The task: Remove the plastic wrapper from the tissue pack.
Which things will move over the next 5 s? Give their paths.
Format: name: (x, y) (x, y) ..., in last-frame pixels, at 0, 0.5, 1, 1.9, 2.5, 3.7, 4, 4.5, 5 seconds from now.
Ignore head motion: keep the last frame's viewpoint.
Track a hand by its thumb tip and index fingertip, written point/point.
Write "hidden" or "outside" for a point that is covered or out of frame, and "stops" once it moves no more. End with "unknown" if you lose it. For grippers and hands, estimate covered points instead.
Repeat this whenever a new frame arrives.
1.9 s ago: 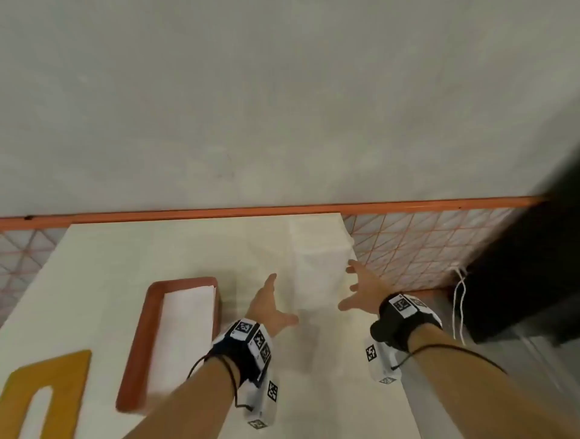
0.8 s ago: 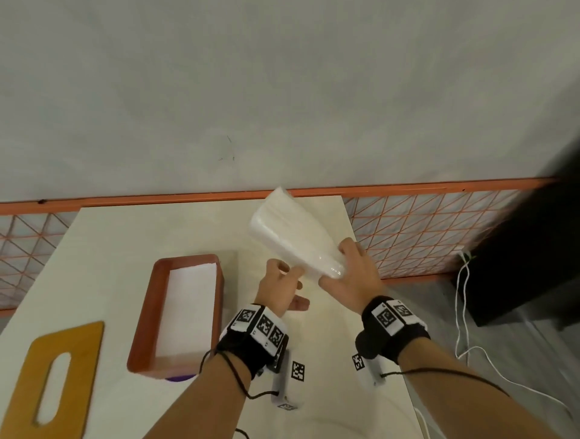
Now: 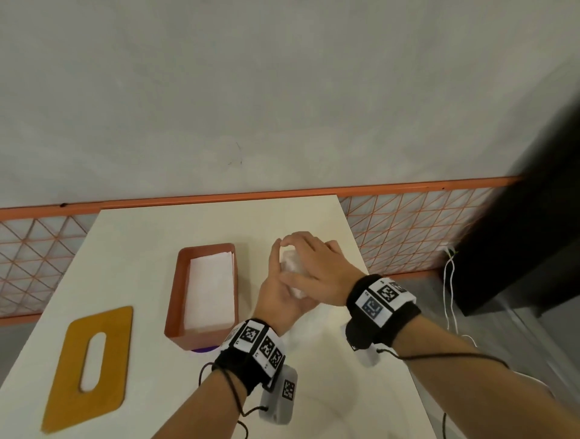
white tissue stack: (295, 285) (292, 315) (288, 325) (285, 319) (287, 321) (286, 309) (281, 299) (285, 299) (286, 283)
clear plastic wrapper: (295, 290) (291, 316) (287, 326) (285, 312) (285, 318) (287, 313) (281, 305) (285, 310) (284, 302)
left hand: (326, 303)/(305, 248) (296, 306)/(288, 282) (295, 302)/(270, 285) (281, 302)/(268, 271) (286, 318)/(289, 292) (284, 325)/(296, 309) (279, 312)/(267, 271) (279, 299)/(274, 272) (278, 293)/(270, 270)
right hand: (283, 278)/(281, 245) (310, 282)/(302, 276) (309, 290)/(301, 287) (340, 266)/(319, 249) (296, 283)/(282, 271) (294, 293)/(293, 280) (294, 282)/(291, 272) (288, 285)/(288, 276) (304, 272)/(297, 254)

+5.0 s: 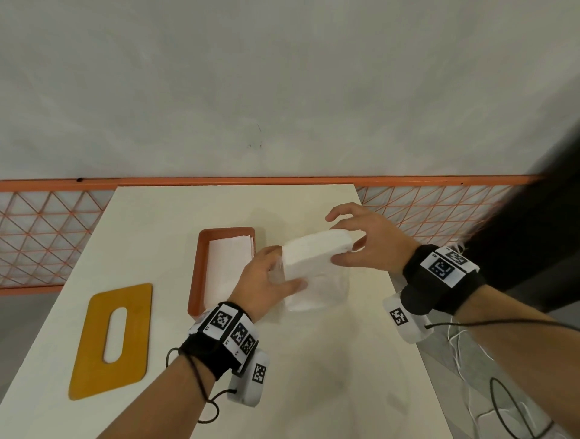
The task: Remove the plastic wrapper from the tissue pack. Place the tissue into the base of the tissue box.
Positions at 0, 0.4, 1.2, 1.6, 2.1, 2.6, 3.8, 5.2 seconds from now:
white tissue stack: (315, 270) (313, 264) (340, 249) (349, 209) (360, 159) (341, 182) (225, 271) (230, 276)
clear plastic wrapper: (316, 288) (315, 285) (335, 276) (342, 262) (333, 275) (288, 265) stops
left hand: (306, 279)/(298, 255) (312, 269)/(294, 245) (322, 304)/(306, 239) (332, 275)/(320, 246) (323, 258)/(309, 267) (292, 219)/(285, 235) (201, 265)/(210, 238) (211, 283)/(216, 249)
right hand: (333, 260)/(327, 241) (325, 266)/(320, 237) (344, 253)/(339, 229) (358, 202)/(351, 185) (369, 155)/(366, 141) (348, 182)/(344, 165) (239, 271)/(240, 265) (234, 270)/(243, 239)

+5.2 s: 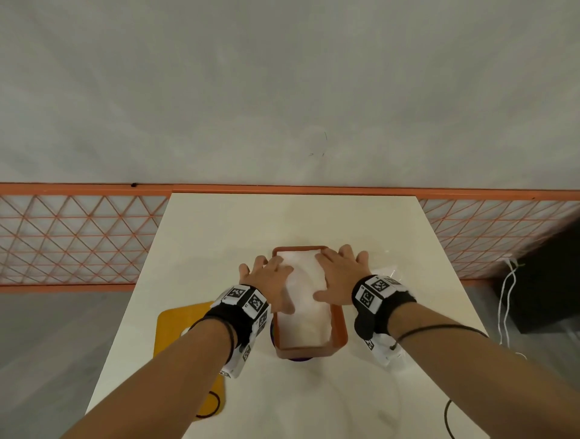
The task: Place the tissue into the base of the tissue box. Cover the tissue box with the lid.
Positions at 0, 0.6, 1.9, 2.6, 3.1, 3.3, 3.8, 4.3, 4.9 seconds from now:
yellow slotted lid: (182, 337) (182, 337) (182, 337) (218, 295) (311, 288) (310, 289) stops
left hand: (292, 309)/(291, 269) (291, 334)/(292, 268) (151, 395)/(147, 392) (168, 330)/(171, 312) (279, 306)/(275, 290) (278, 308)/(280, 294) (276, 308)/(279, 295) (278, 308)/(273, 293) (276, 308)/(273, 281)
right hand: (315, 295)/(318, 258) (329, 338)/(316, 267) (223, 362)/(234, 349) (238, 305)/(244, 285) (339, 298)/(339, 277) (337, 297)/(335, 278) (336, 298)/(337, 278) (331, 297)/(338, 277) (332, 303)/(334, 288)

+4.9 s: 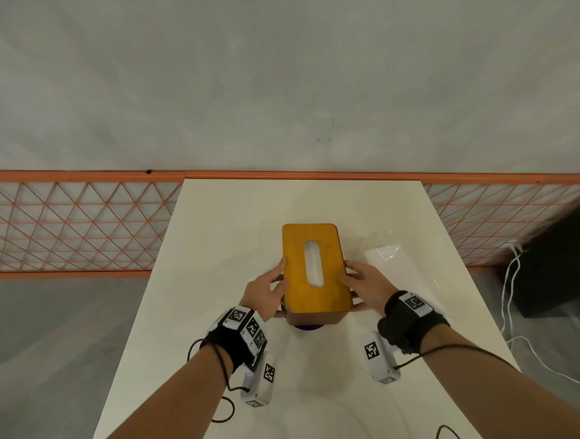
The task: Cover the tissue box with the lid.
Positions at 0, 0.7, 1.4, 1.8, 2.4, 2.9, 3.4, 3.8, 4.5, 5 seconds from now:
left hand: (287, 279)/(284, 256) (291, 279)/(282, 253) (288, 274)/(286, 258) (288, 275)/(286, 258) (288, 273)/(287, 254) (287, 275)/(283, 257) (287, 278)/(281, 257) (304, 309)/(287, 254) stops
right hand: (339, 275)/(341, 263) (306, 285)/(315, 274) (303, 287)/(315, 289) (303, 285)/(312, 290) (303, 285)/(313, 290) (302, 285)/(313, 291) (300, 286)/(314, 290) (320, 309)/(335, 256) (327, 301)/(339, 259) (322, 275)/(333, 229)

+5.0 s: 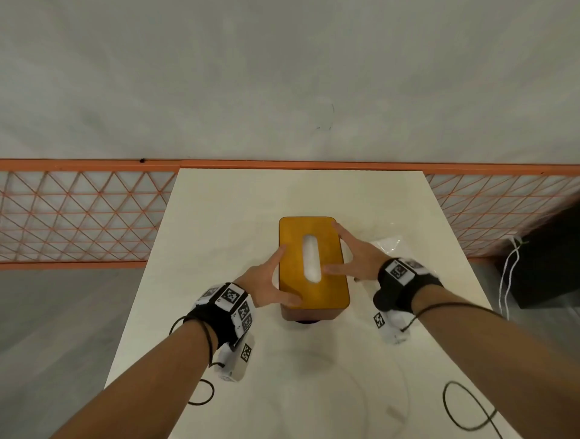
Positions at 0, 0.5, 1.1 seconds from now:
right hand: (321, 269)/(333, 221) (319, 272)/(324, 223) (327, 289)/(329, 235)

